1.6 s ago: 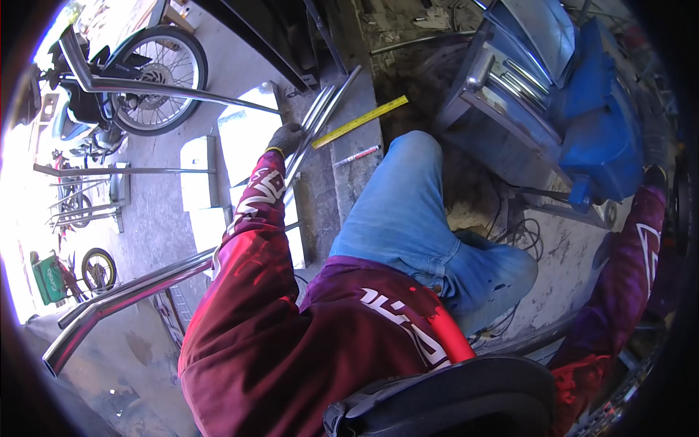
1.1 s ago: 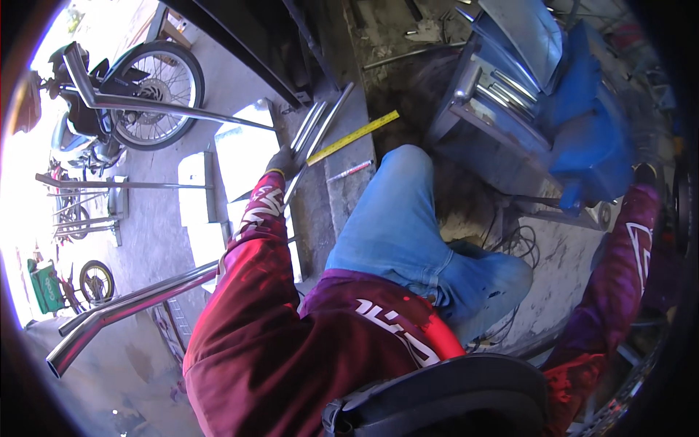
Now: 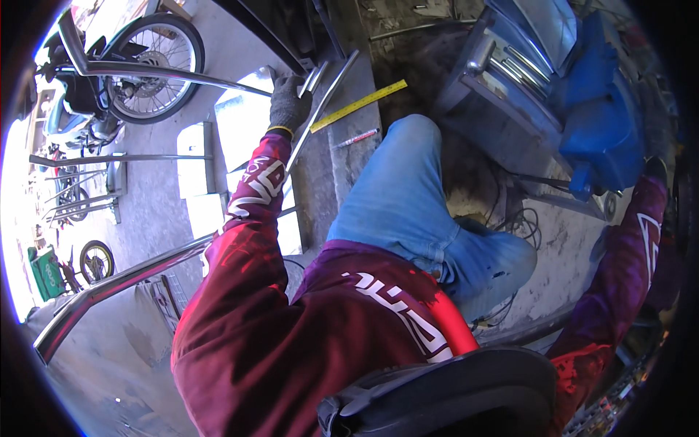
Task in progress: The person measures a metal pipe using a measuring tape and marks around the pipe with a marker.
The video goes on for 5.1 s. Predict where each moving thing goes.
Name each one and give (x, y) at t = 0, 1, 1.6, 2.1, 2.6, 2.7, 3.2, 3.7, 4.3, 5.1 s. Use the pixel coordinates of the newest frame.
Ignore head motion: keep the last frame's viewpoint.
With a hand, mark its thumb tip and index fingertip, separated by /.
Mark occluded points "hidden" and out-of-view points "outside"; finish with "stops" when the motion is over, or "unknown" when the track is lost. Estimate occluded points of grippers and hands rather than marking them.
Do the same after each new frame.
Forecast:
pair of steel pipes: (301, 94) (301, 102) (302, 100) (303, 99) (302, 98) (301, 98) (303, 98) (301, 99) (304, 88) (294, 132)
left hand: (307, 93)/(301, 81) (297, 107)/(295, 105) (308, 108)/(300, 101) (298, 104)/(299, 99) (298, 104)/(298, 97) (296, 104)/(298, 97) (299, 100)/(299, 96) (313, 108)/(296, 95) (305, 82)/(299, 77) (331, 101)/(327, 92)
right hand: (649, 103)/(642, 79) (648, 108)/(644, 83) (647, 109)/(645, 85) (646, 110)/(645, 87) (648, 109)/(644, 84) (649, 110)/(645, 86) (646, 107)/(644, 85) (647, 88)/(653, 86) (650, 103)/(651, 85) (641, 105)/(644, 83)

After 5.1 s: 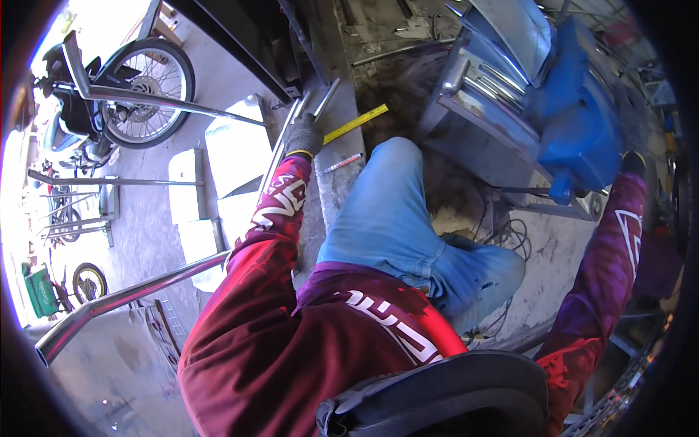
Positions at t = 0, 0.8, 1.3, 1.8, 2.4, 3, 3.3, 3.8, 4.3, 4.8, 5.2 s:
yellow measuring tape strip: (352, 125) (362, 107) (322, 109) outside hidden (376, 181) (381, 197) (406, 192) (320, 162) (314, 150) (314, 154)
shiny steel pipe: (318, 113) (318, 113) (313, 123) outside hidden (451, 255) (449, 283) (460, 290) (462, 297) (450, 271) (464, 292)
left hand: (318, 127)/(313, 118) (345, 120)/(347, 113) (315, 127)/(310, 122) outside unknown
right hand: (618, 103)/(620, 81) (618, 84)/(619, 82) (658, 138)/(656, 123) (420, 201)/(430, 172) (523, 259)/(542, 232) (451, 268)/(457, 253) (446, 285)/(453, 267) (454, 284)/(452, 274) (411, 239)/(412, 240) (392, 237)/(391, 226) (408, 243)/(414, 241)

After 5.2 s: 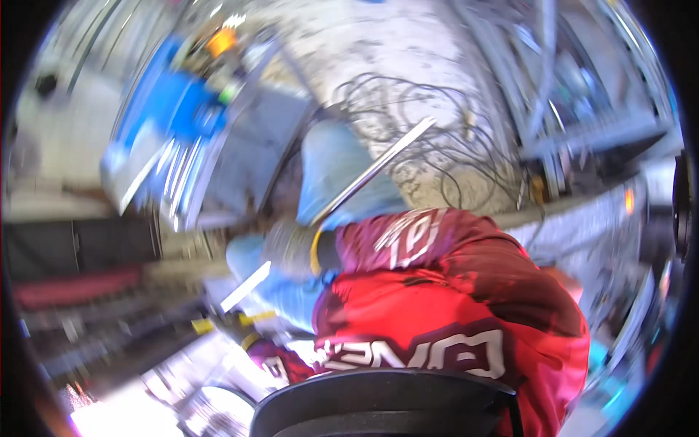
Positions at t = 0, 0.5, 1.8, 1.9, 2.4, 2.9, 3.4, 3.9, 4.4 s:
yellow measuring tape strip: (238, 320) (241, 289) (275, 256) (266, 253) (241, 252) (242, 251) (249, 249) (250, 239) (252, 241)
shiny steel pipe: (325, 213) (301, 210) (315, 212) (312, 207) (293, 216) (290, 212) (300, 210) stops
left hand: (219, 309)/(209, 304) (249, 280)/(260, 282) (271, 285)/(267, 267) (240, 280)/(228, 258) (232, 261)/(240, 250) (231, 264)/(238, 253) (245, 252)/(248, 242) (262, 237)/(263, 225) (266, 238)/(274, 236)
right hand: (285, 267)/(287, 259) (302, 219)/(290, 214) (296, 241)/(292, 229) (294, 234)/(290, 223) (294, 229)/(282, 214) (292, 223)/(256, 201) (281, 211)/(281, 210) (281, 210)/(289, 205) (283, 211)/(285, 202)

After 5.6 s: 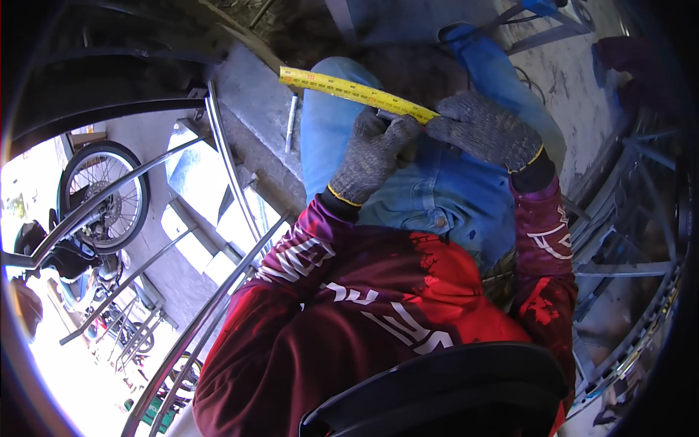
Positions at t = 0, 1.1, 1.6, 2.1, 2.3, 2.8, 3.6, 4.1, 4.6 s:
yellow measuring tape strip: (377, 98) (378, 97) (385, 84) (415, 68) (400, 70) (401, 77) (406, 84) stops
shiny steel pipe: (475, 153) (477, 151) (473, 132) (495, 150) stops
left hand: (415, 118)/(420, 127) (414, 113)/(421, 124) (418, 105)/(425, 118) (430, 92)/(432, 98) (426, 93)/(429, 102) (424, 97)/(429, 108) (423, 98)/(429, 110) (422, 99)/(428, 114) (421, 99)/(426, 108)
right hand: (445, 136)/(431, 124) (443, 136)/(436, 124) (446, 129)/(442, 122) (466, 113)/(452, 105) (461, 117)/(445, 107) (453, 118)/(441, 104) (442, 110)/(436, 97) (435, 110)/(446, 101) (435, 108)/(448, 101)

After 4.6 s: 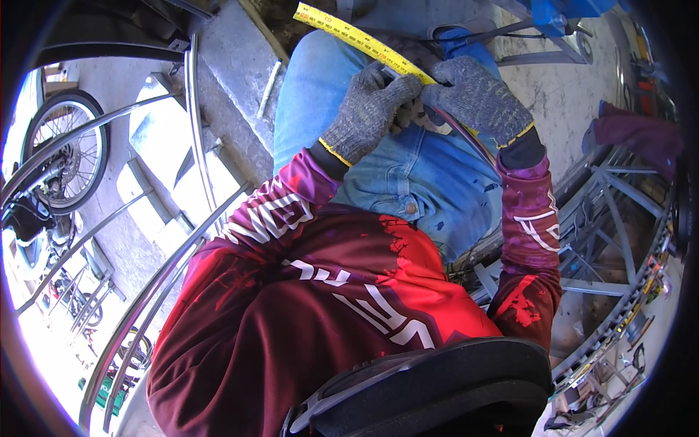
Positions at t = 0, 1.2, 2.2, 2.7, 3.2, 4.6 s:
yellow measuring tape strip: (400, 63) (402, 59) (463, 45) (495, 52) (558, 242) (452, 58)
shiny steel pipe: (477, 144) (480, 144) (483, 141) (460, 130) (492, 171) (461, 135)
left hand: (415, 80)/(418, 91) (422, 78)/(422, 86) (433, 68)/(431, 73) (389, 91)/(396, 75) (368, 112)/(381, 105) (404, 89)/(412, 85)
right hand: (427, 93)/(441, 89) (431, 96)/(440, 86) (461, 71)/(454, 64) (503, 81)/(498, 84) (551, 241)/(550, 231) (462, 113)/(455, 111)

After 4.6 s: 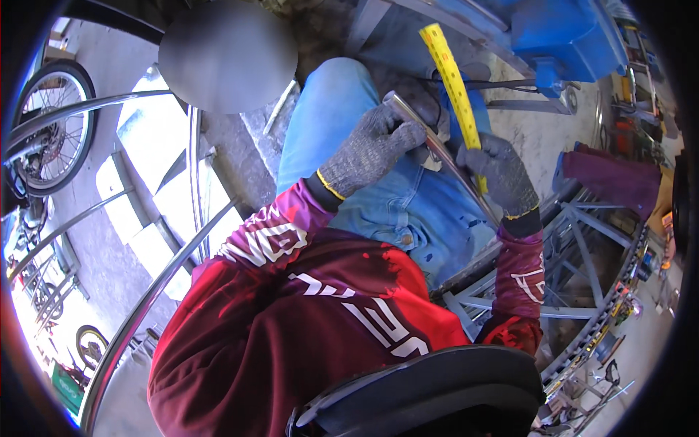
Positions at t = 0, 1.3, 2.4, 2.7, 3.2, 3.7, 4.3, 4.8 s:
yellow measuring tape strip: (462, 107) (396, 111) (417, 130) (413, 123) stops
shiny steel pipe: (464, 178) (442, 176) stops
left hand: (422, 132)/(426, 128) (406, 119)/(404, 134) (406, 116)/(405, 137) (404, 115)/(404, 139) (405, 116)/(404, 136) stops
right hand: (465, 157)/(457, 154) (421, 136)/(436, 134) (422, 141)/(435, 137) (422, 149)/(414, 133) (415, 145)/(415, 125) stops

